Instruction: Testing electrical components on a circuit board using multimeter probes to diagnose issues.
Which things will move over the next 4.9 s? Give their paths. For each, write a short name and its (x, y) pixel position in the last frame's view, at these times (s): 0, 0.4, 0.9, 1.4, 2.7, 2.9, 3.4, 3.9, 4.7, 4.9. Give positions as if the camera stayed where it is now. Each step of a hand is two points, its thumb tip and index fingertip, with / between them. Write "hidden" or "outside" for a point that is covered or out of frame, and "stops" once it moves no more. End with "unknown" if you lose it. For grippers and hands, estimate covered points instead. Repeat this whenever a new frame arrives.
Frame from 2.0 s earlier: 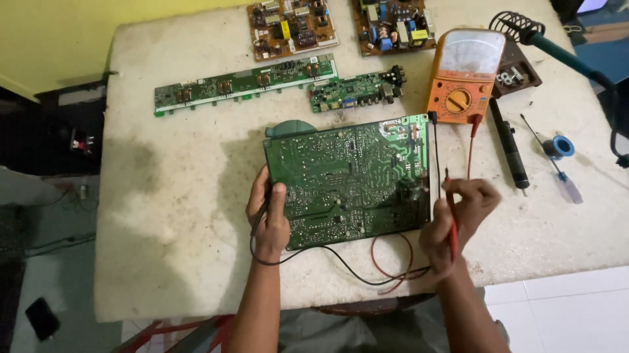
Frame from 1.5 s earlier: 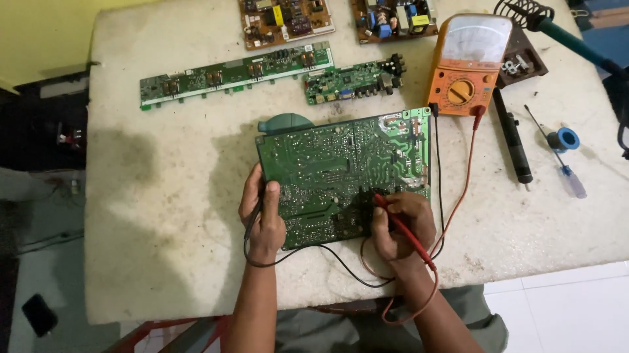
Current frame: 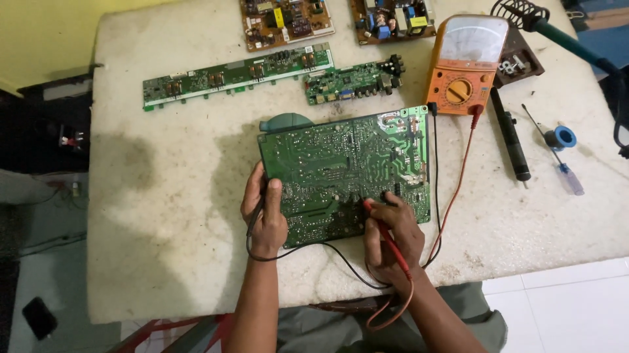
red multimeter probe: (387, 236) (384, 232) (387, 234) (394, 224) (395, 224) (400, 228) (399, 232) stops
right hand: (369, 220)/(369, 217) (365, 216)/(367, 214) (367, 216)/(369, 215) (376, 208)/(377, 200) (370, 200)/(379, 198) (379, 205)/(383, 195) stops

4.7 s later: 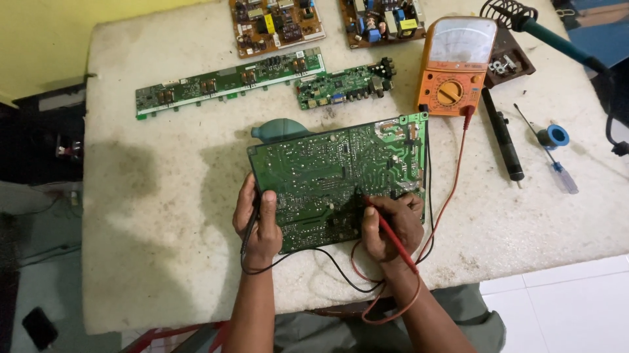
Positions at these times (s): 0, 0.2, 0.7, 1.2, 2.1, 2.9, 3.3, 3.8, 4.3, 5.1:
red multimeter probe: (391, 233) (394, 235) (393, 235) (395, 235) (405, 232) stops
right hand: (368, 210)/(371, 200) (369, 210)/(372, 199) (369, 211)/(371, 201) (369, 211)/(371, 200) (379, 207)/(385, 199) (379, 205)/(383, 199) (380, 204)/(384, 199) (380, 201)/(384, 195) stops

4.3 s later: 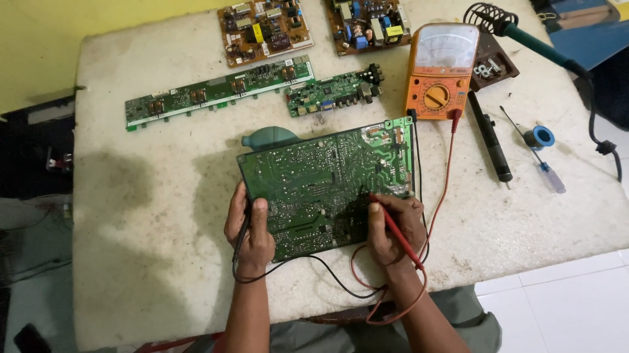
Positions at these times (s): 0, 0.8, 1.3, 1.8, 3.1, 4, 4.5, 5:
large green circuit board: (329, 187) (330, 188) (327, 186) (342, 215) (342, 210) stops
red multimeter probe: (396, 230) (396, 233) (441, 211) (457, 232) (419, 243) stops
black multimeter probe: (245, 227) (244, 226) (244, 220) (252, 232) (344, 209) (343, 200) stops
left hand: (259, 202)/(244, 180) (258, 203)/(244, 183) (259, 197)/(248, 178) (265, 210)/(260, 194) (361, 206)/(363, 198) (362, 196)/(365, 190) (361, 192)/(368, 189) (363, 200)/(366, 191)
right hand: (371, 205)/(375, 199) (373, 204)/(376, 198) (417, 184)/(419, 180) (424, 209)/(427, 200) (387, 223)/(387, 214) (388, 222)/(388, 215) (388, 222)/(389, 215) (393, 221)/(390, 215)

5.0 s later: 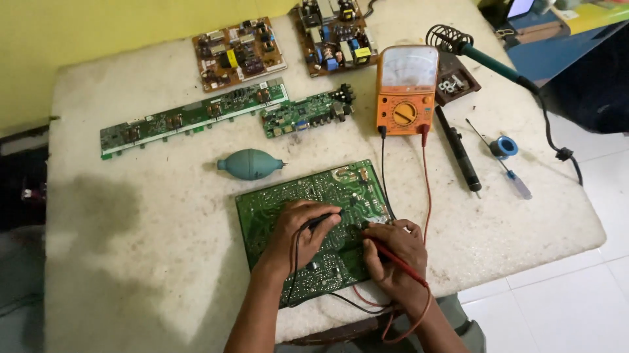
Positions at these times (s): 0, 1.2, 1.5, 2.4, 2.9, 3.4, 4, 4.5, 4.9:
red multimeter probe: (395, 259) (397, 259) (398, 259) (397, 261) (395, 258) (402, 257) (405, 240) (375, 246) (376, 247)
black multimeter probe: (322, 219) (305, 220) (307, 223) (308, 222) (308, 221) (307, 221) (304, 225) stops
left hand: (337, 220)/(341, 211) (325, 218)/(326, 212) (324, 217)/(326, 215) (325, 215)/(327, 213) (325, 220)/(327, 212) (325, 217)/(325, 212) (325, 224)/(327, 217) (319, 223)/(321, 217) (318, 222)/(322, 216)
right hand: (367, 240)/(364, 234) (363, 241)/(364, 234) (363, 240)/(364, 234) (363, 240)/(363, 234) (366, 240)/(363, 234) (376, 234)/(374, 229) (385, 225)/(383, 203) (352, 231)/(343, 210) (352, 232)/(341, 213)

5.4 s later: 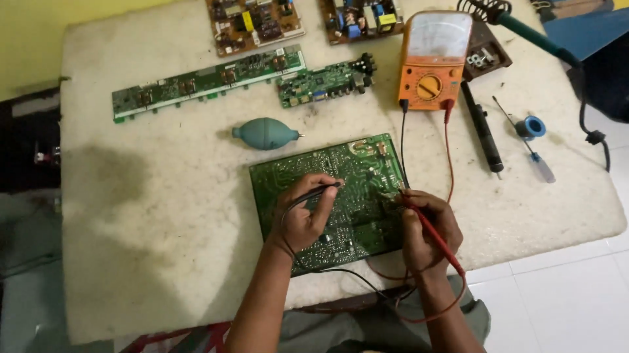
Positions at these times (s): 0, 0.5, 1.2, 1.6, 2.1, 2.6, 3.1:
red multimeter probe: (433, 233) (416, 241) (412, 242) (411, 239) (405, 238) stops
black multimeter probe: (314, 192) (317, 197) (319, 198) (324, 199) (326, 195) (328, 195) (332, 200)
left hand: (335, 187)/(337, 180) (338, 190)/(340, 187) (339, 191)/(343, 188) (344, 193)/(345, 184) (343, 192)/(345, 180) (345, 192)/(347, 180) (346, 196)/(352, 185)
right hand: (405, 209)/(409, 200) (384, 218)/(387, 211) (383, 219)/(386, 212) (383, 219)/(385, 211) (374, 218)/(374, 212) stops

